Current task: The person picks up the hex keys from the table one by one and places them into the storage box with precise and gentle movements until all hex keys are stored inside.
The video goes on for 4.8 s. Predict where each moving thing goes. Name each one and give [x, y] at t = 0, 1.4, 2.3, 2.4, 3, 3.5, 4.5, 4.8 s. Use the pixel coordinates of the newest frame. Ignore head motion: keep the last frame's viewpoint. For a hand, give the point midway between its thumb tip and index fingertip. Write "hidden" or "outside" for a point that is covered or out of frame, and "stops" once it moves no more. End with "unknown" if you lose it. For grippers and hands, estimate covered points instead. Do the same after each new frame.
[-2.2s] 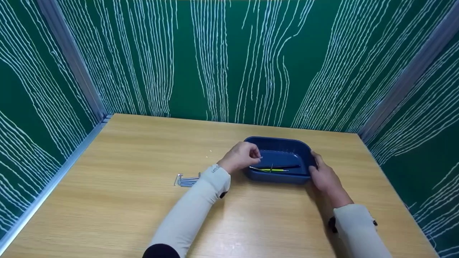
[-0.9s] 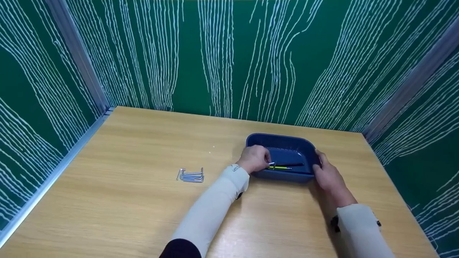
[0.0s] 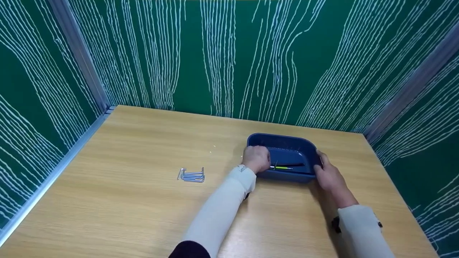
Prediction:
silver hex key: [272, 167] [272, 167] hidden hidden [259, 165] stops
left hand: [276, 163] [280, 163] [286, 156] [286, 155] [273, 152] [252, 151] [215, 167] [207, 170]

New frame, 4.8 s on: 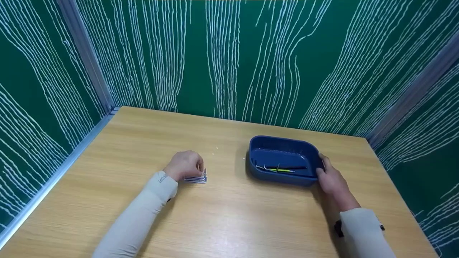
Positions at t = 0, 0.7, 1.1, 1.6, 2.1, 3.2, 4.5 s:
silver hex key: [202, 174] [203, 173] [204, 169] [208, 164] [218, 159] [251, 159] [274, 167]
left hand: [210, 171] [210, 173] [211, 170] [217, 165] [229, 159] [260, 158] [284, 165]

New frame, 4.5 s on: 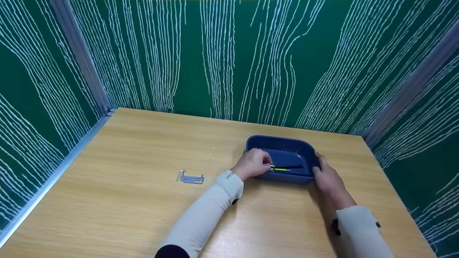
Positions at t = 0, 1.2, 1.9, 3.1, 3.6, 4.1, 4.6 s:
left hand: [281, 164] [282, 166] [281, 164] [285, 158] [287, 153] [274, 152] [241, 155]

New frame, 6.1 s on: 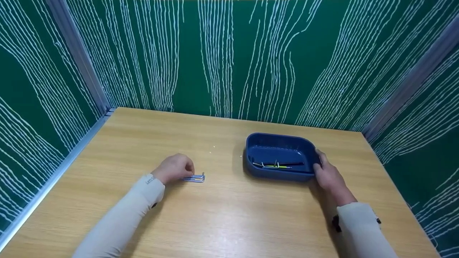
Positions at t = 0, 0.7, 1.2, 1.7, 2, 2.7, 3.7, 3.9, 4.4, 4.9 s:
silver hex key: [196, 175] [197, 173] [198, 170] [206, 162] [214, 161] [235, 156] [256, 157] [260, 159] [264, 159] [268, 160]
left hand: [203, 173] [203, 172] [204, 171] [214, 163] [221, 162] [244, 156] [263, 156] [267, 158] [271, 158] [275, 157]

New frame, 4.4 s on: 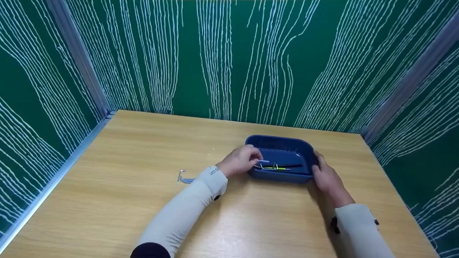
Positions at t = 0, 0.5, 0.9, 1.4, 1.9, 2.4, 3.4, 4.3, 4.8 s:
silver hex key: [263, 161] [266, 161] [266, 161] [269, 164] [270, 164] [270, 167] stops
left hand: [269, 159] [273, 159] [272, 158] [275, 161] [277, 162] [275, 164] [274, 163] [279, 156] [278, 155]

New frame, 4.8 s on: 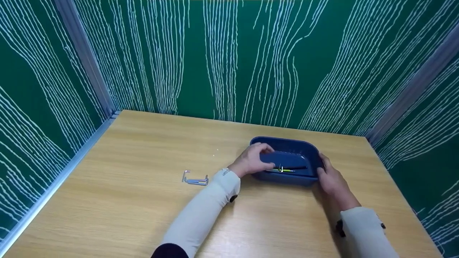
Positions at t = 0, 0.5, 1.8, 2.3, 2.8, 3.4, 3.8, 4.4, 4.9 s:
small silver hex key: [184, 175] [184, 175] [184, 175] [183, 177] [190, 155] [202, 152] [214, 152] [224, 157] [246, 158]
left hand: [283, 157] [261, 155] [199, 171] [197, 170] [202, 154] [210, 149] [222, 153] [236, 157] [251, 156]

